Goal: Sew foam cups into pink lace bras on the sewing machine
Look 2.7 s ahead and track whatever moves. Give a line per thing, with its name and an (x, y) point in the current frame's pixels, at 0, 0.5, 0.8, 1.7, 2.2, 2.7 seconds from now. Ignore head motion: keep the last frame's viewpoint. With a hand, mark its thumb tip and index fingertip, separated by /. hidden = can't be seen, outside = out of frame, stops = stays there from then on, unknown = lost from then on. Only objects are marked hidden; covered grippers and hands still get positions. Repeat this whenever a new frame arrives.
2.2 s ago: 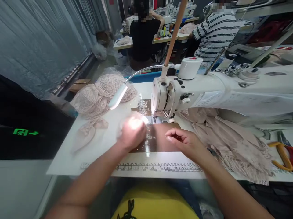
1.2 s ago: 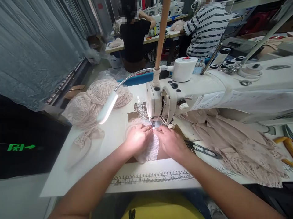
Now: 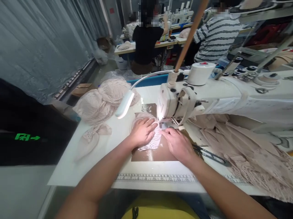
pink lace bra cup with foam pad: (147, 132) (129, 140) (129, 140) (106, 145) (101, 150) (101, 150)
pink lace bra cup with foam pad: (91, 139) (94, 139) (84, 152) (130, 166) (165, 176) (182, 211)
left hand: (155, 133)/(158, 124) (88, 157)/(92, 142) (76, 165)/(83, 158) (121, 155)/(119, 144) (138, 173)/(144, 166) outside/(149, 158)
right hand: (171, 137)/(161, 133) (169, 137)/(162, 135) (165, 145)/(160, 135) unknown

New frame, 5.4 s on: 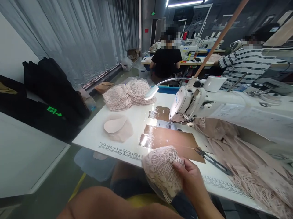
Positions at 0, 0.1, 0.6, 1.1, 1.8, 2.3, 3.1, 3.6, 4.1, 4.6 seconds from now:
pink lace bra cup with foam pad: (163, 170) (163, 170) (163, 170) (163, 155) (158, 171) (158, 168) (163, 173) (172, 173) (164, 169) (172, 177)
right hand: (174, 161)/(173, 165) (174, 162)/(173, 164) (174, 163)/(171, 162) (172, 166)/(171, 170) (167, 163)/(169, 168) (168, 161)/(169, 166) (168, 160)/(167, 162) (193, 152)/(188, 154) (185, 154)/(182, 157) (171, 168)/(172, 172)

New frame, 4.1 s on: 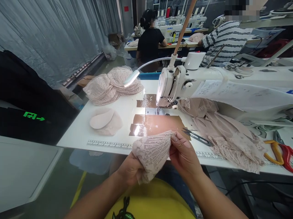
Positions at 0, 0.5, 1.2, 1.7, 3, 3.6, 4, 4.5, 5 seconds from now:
pink lace bra cup with foam pad: (152, 154) (158, 160) (151, 152) (153, 147) (146, 113) (146, 113) (145, 112) (144, 113) (150, 136)
left hand: (154, 168)/(155, 150) (137, 159)/(139, 141) (152, 144)/(153, 145) (155, 135)/(156, 140) (160, 117)/(159, 123) (158, 114)/(160, 115) (157, 114)/(159, 112) (149, 116)/(153, 113) (151, 127)/(156, 124)
right hand: (169, 136)/(168, 139) (157, 152)/(158, 155) (154, 141)/(154, 143) (156, 133)/(159, 139) (166, 123)/(160, 122) (166, 120)/(159, 116) stops

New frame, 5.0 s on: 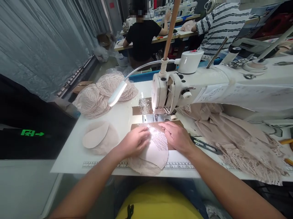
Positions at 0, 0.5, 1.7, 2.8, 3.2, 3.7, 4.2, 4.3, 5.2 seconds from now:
pink lace bra cup with foam pad: (150, 151) (153, 146) (145, 134) (142, 133) (142, 133) (143, 134) (143, 134) (143, 134) (138, 121)
left hand: (150, 141)/(155, 136) (155, 132)/(160, 125) (150, 134)/(150, 135) (151, 139)/(159, 138) (153, 139)/(159, 138) (151, 134)/(157, 129) (148, 133)/(156, 127) (149, 133)/(157, 127) (151, 126)/(157, 123)
right hand: (168, 129)/(158, 125) (166, 129)/(158, 126) (169, 130)/(160, 129) (169, 143)/(160, 141) (171, 141)/(161, 137) (170, 140)/(161, 138) (169, 140)/(162, 139) (169, 140)/(162, 139) (165, 129)/(159, 129)

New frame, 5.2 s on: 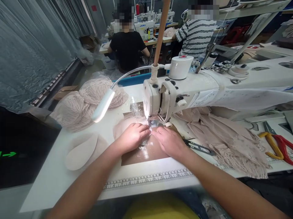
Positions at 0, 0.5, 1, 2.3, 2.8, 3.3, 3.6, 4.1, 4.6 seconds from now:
pink lace bra cup with foam pad: (131, 130) (130, 125) (131, 126) (138, 141) (138, 138) (137, 134) (137, 132) (135, 129) (135, 129)
left hand: (145, 134)/(151, 130) (144, 130)/(150, 125) (142, 129)/(145, 124) (148, 134)/(151, 127) (147, 135)/(151, 129) (147, 135)/(151, 130) (148, 134)/(151, 129) (147, 133)/(149, 126) (146, 136)/(151, 134)
right hand: (159, 136)/(153, 136) (158, 133)/(150, 129) (158, 132)/(151, 130) (158, 133)/(152, 132) (157, 134)/(151, 132) (157, 133)/(151, 131) (157, 133)/(151, 132) (156, 132)/(150, 128) (158, 134)/(150, 132)

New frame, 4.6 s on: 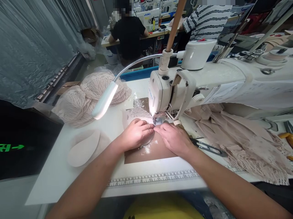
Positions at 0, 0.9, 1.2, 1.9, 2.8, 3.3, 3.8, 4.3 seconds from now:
pink lace bra cup with foam pad: (139, 127) (138, 127) (139, 127) (137, 126) (136, 125) (135, 123) (133, 120) (126, 119)
left hand: (150, 134)/(155, 131) (152, 134)/(152, 133) (154, 134)/(156, 129) (153, 134)/(154, 126) (153, 139)/(156, 135) (153, 136)/(156, 134) (147, 129)/(151, 124) (138, 121)/(142, 116)

